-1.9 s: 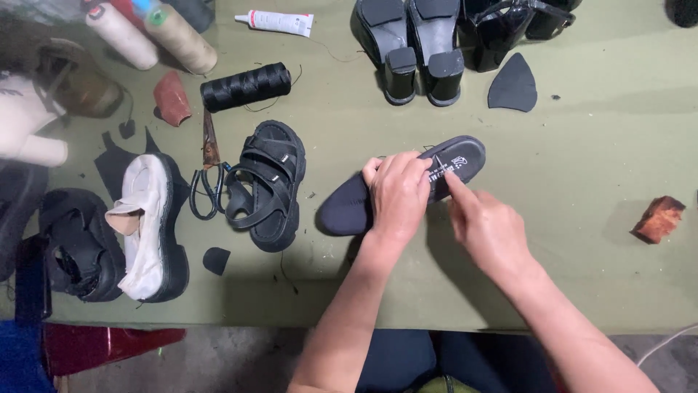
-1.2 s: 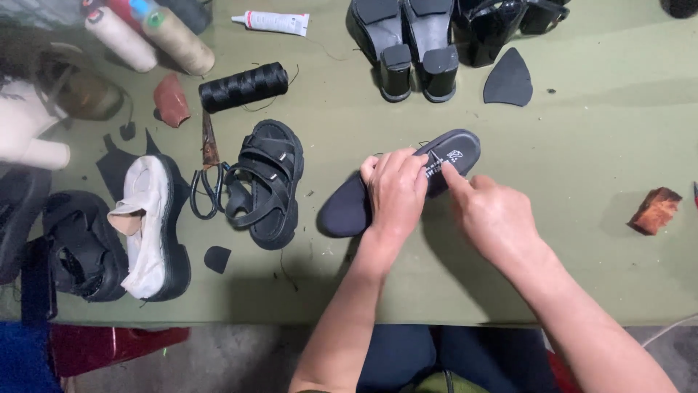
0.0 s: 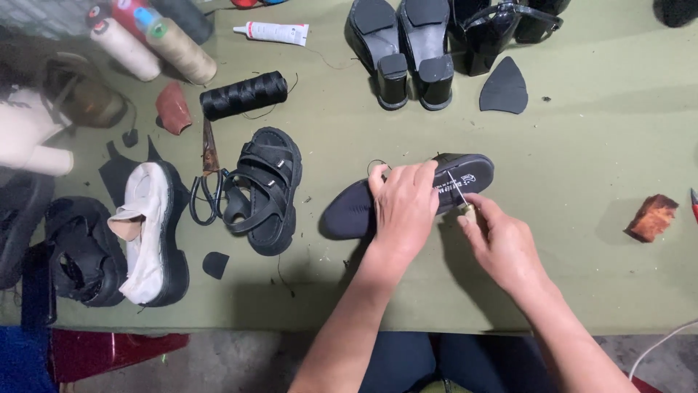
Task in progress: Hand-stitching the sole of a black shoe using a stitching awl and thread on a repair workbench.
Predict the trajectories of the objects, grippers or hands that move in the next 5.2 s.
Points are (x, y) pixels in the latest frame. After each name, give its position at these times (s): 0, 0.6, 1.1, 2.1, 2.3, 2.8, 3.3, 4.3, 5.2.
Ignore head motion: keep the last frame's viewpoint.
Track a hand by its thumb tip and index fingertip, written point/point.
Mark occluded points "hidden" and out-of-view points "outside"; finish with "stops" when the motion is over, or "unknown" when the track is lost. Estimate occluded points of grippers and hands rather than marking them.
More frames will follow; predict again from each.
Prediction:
black wedge shoe with buckle strap: (406, 198) (407, 197) (408, 199) (409, 200) (408, 201) (418, 208) (412, 199) (399, 188) (404, 190)
wooden-handled stitching awl: (465, 207) (470, 194) (469, 192) (469, 205) (469, 206) (475, 221) (469, 217) (448, 191) (456, 190)
left hand: (430, 189)/(431, 165) (439, 196)/(427, 167) (439, 197)/(431, 170) (438, 194)/(433, 170) (438, 196)/(433, 170) (441, 197)/(447, 180) (443, 185)/(441, 171) (425, 168)/(417, 167) (425, 167)/(424, 171)
right hand: (465, 223)/(466, 200) (472, 208)/(469, 192) (473, 213)/(482, 204) (469, 211)/(466, 199) (467, 214)/(467, 198) (478, 224)/(464, 218) (466, 222)/(463, 207) (454, 191)/(447, 181) (458, 197)/(450, 181)

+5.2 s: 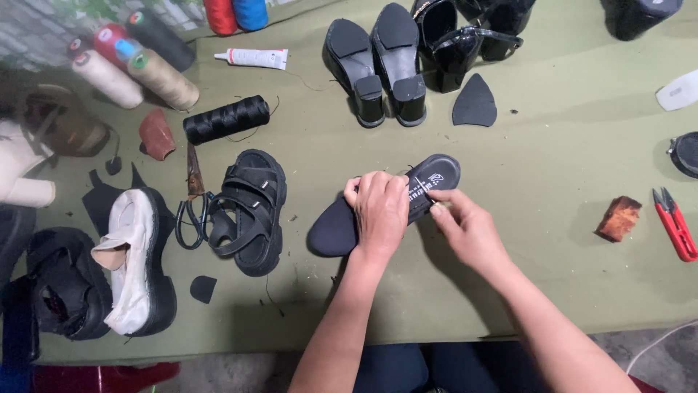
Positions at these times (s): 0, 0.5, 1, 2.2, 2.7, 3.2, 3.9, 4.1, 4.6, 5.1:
black wedge shoe with buckle strap: (384, 207) (384, 209) (384, 207) (385, 209) (387, 211) (388, 213) (403, 228) (406, 230) (412, 232) (412, 232)
wooden-handled stitching awl: (434, 204) (430, 201) (427, 196) (427, 190) (429, 190) (431, 191) (457, 225) (458, 228) (462, 242) (462, 243)
left hand: (403, 185)/(402, 189) (404, 187)/(404, 190) (401, 186)/(401, 186) (403, 185)/(402, 187) (407, 183)/(405, 196) (409, 186)/(407, 194) (432, 210)/(436, 204) (432, 217)/(439, 210) (420, 197)/(431, 184) (437, 197)/(448, 194)
right hand: (437, 211)/(428, 196) (432, 214)/(427, 196) (433, 211)/(429, 197) (432, 202)/(428, 187) (436, 210)/(434, 198) (443, 207)/(440, 202) (451, 231)/(455, 215) (454, 239)/(459, 222) (456, 250)/(457, 240) (460, 251)/(459, 242)

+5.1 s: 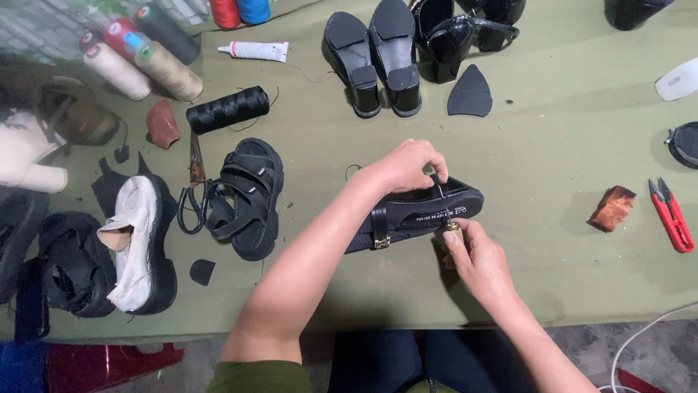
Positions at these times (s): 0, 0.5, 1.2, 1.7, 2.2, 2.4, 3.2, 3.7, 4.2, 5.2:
strand of black thread: (353, 170) hidden hidden (352, 171) (402, 184) (401, 184) (352, 171) stops
left hand: (429, 182)/(441, 179) (428, 176)/(434, 179) (426, 182)/(427, 185) (440, 175)/(442, 179) (443, 178)/(443, 182) (432, 182)/(430, 184) (443, 177)/(444, 178) (427, 192)/(431, 200) (412, 186)/(416, 200) (425, 188)/(431, 191)

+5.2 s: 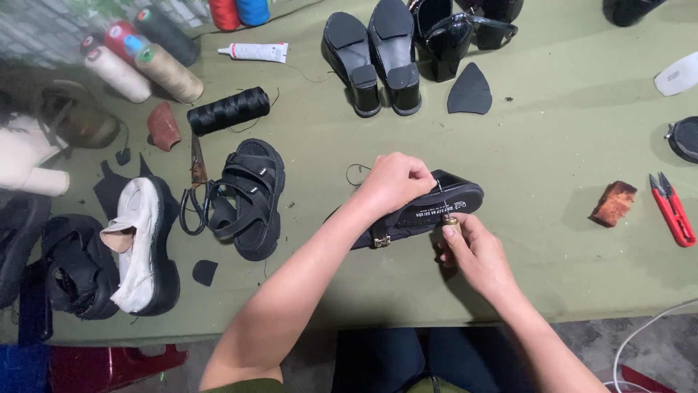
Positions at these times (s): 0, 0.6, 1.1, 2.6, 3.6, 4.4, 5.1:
left hand: (426, 185)/(432, 188) (430, 187)/(429, 184) (430, 191)/(431, 187) (430, 192)/(424, 205) (432, 198)/(425, 200) (435, 203)/(428, 211) (428, 196)/(426, 199)
right hand: (448, 227)/(445, 223) (448, 227)/(444, 221) (447, 226)/(445, 220) (448, 225)/(443, 222) (455, 220)/(443, 230) (447, 238)/(455, 227) (449, 238)/(438, 237)

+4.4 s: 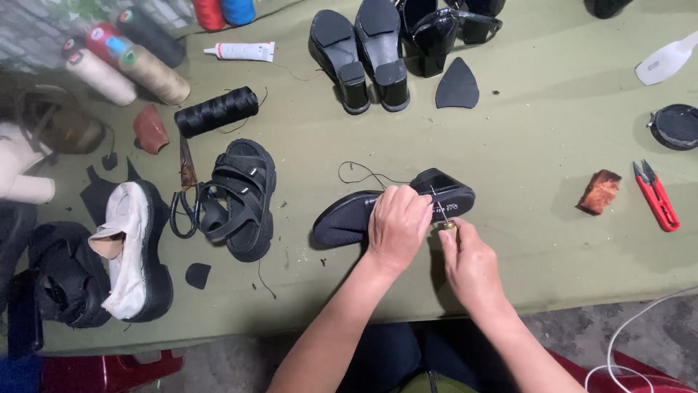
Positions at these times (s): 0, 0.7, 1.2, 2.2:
left hand: (429, 200)/(423, 208) (422, 194)/(420, 196) (416, 183)/(410, 182) (414, 180)/(416, 179)
right hand: (442, 234)/(450, 223) (444, 234)/(434, 234) (446, 235)/(428, 231) (462, 237)/(460, 219)

